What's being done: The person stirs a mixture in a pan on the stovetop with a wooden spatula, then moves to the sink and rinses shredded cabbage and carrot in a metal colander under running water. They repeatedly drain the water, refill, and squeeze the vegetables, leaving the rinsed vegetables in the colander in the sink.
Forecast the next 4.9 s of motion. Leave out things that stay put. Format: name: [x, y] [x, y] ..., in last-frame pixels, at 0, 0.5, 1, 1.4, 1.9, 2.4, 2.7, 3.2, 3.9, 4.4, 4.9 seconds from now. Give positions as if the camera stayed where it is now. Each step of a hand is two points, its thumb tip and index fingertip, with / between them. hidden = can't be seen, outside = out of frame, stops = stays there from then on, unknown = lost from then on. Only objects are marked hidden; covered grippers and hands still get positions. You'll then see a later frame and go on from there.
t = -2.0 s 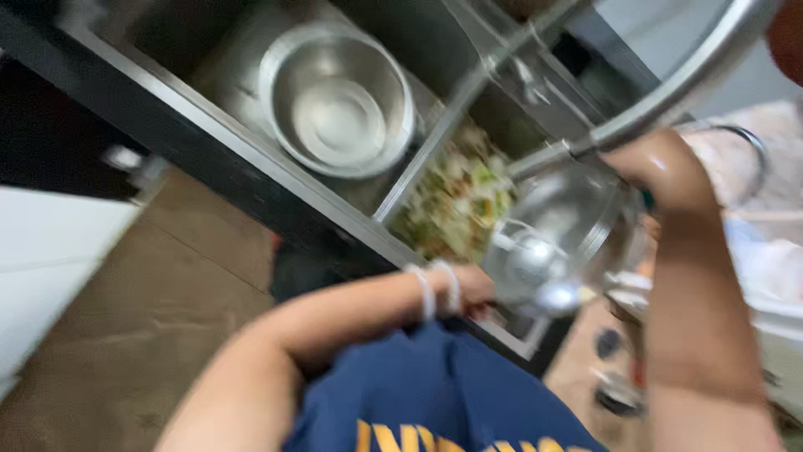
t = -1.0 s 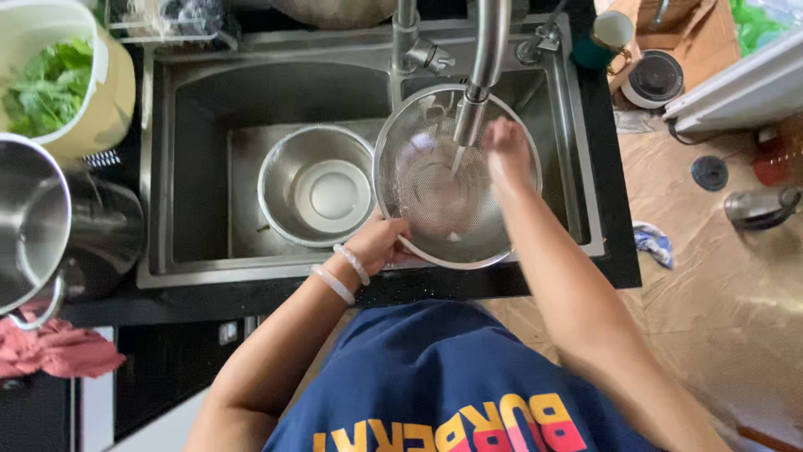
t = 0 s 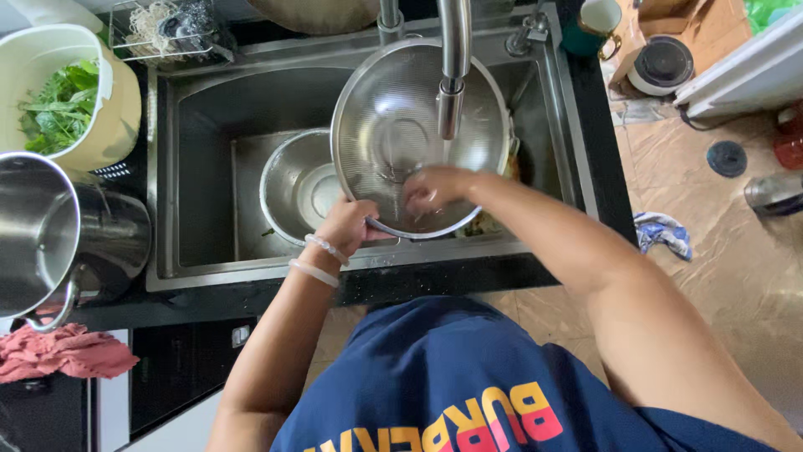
perforated steel colander: [419, 138] [410, 110] [379, 110] [326, 120] [163, 143] [91, 134] [71, 134] [68, 119] [116, 102] [207, 134] [279, 196]
steel mixing bowl: [307, 188] [307, 188] [307, 188] [307, 188] [313, 178] [292, 167] [288, 137] [287, 140] [284, 179] [279, 199] [274, 179]
left hand: [378, 206]/[379, 182] [389, 193]/[367, 159] [369, 195]/[329, 157] [312, 202]/[263, 171] [167, 220]/[105, 201] [70, 219]/outside [52, 182]/outside [56, 173]/outside [64, 163]/outside [168, 194]/[153, 175] [228, 212]/[223, 214]
right hand: [402, 200]/[403, 199] [392, 183]/[397, 181] [432, 171]/[422, 142] [467, 201]/[475, 194] [355, 216]/[354, 214] [316, 159]/[323, 161] [354, 135]/[337, 135] [350, 126]/[334, 127] [301, 227]/[296, 223] [325, 244]/[308, 232] [367, 180]/[385, 164]

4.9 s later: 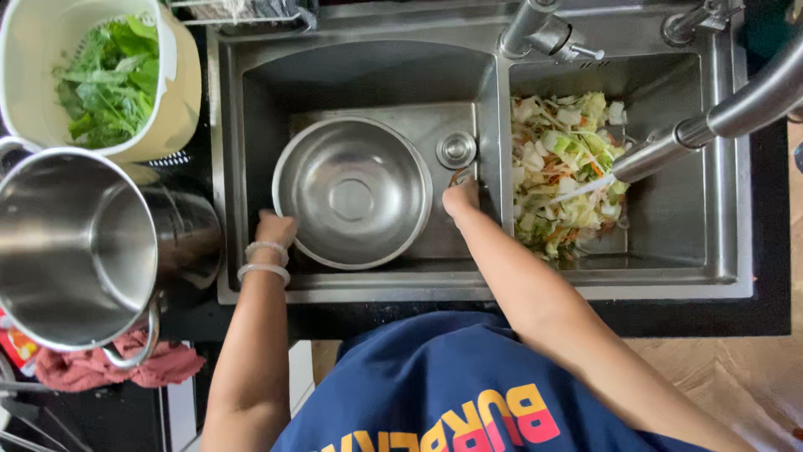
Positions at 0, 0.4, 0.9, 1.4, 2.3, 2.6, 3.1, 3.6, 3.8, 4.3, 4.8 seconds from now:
perforated steel colander: [351, 193] [366, 186] [277, 132] [150, 104] [183, 112] [215, 106] [214, 123] [248, 130] [253, 147] [264, 166] [290, 163]
steel mixing bowl: [361, 185] [358, 163] [354, 134] [291, 119] [300, 117] [324, 118] [324, 131] [364, 141] [372, 151] [376, 171] [391, 172]
thin carrot strip: [457, 177] [457, 177] [457, 177] [457, 177] [457, 177] [457, 177] [457, 177] [402, 165] [400, 172] [400, 172] hidden
left hand: [297, 213]/[289, 212] [328, 218]/[330, 218] [279, 213]/[291, 204] [209, 200]/[239, 194] [236, 205]/[266, 194] [258, 220]/[276, 195] [248, 234]/[261, 218] [261, 241]/[274, 224] [256, 252]/[269, 240] [257, 256]/[271, 243] [269, 247]/[267, 249]
right hand: [455, 180]/[474, 162] [450, 174]/[462, 162] [355, 207]/[349, 190] [274, 220]/[259, 205] [357, 203]/[355, 192] [381, 207]/[380, 205] [375, 206]/[375, 196] [392, 185]/[396, 174] [431, 179]/[436, 175] [415, 160]/[431, 148] [430, 149]/[433, 145]

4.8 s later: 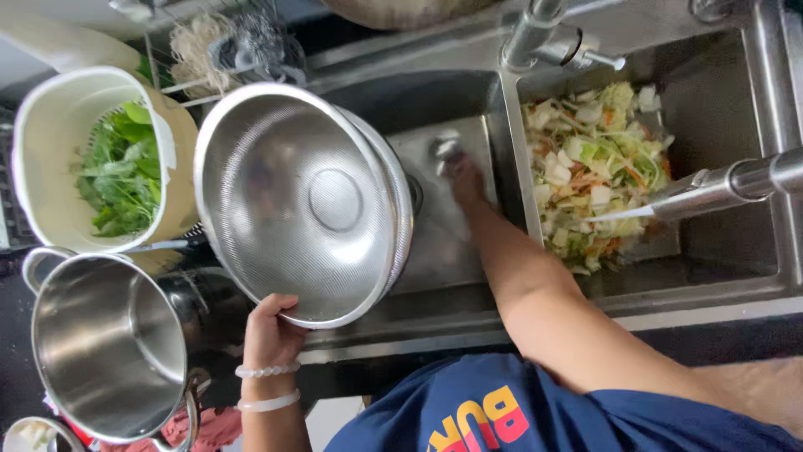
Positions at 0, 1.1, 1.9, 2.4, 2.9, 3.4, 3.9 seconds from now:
perforated steel colander: [297, 206] [360, 217] [380, 215] [380, 223] stops
steel mixing bowl: [399, 201] hidden hidden [468, 224] stops
left hand: [289, 293]/[288, 296] [322, 272]/[324, 276] [348, 261]/[335, 279] [399, 286]/[399, 272] [664, 236]/[623, 169] outside outside/[779, 68]
right hand: [439, 163]/[442, 157] [464, 160]/[462, 164] [459, 247]/[461, 241] [562, 222]/[568, 230] [617, 166]/[617, 161] [661, 127]/[668, 122] [635, 174]/[639, 175]

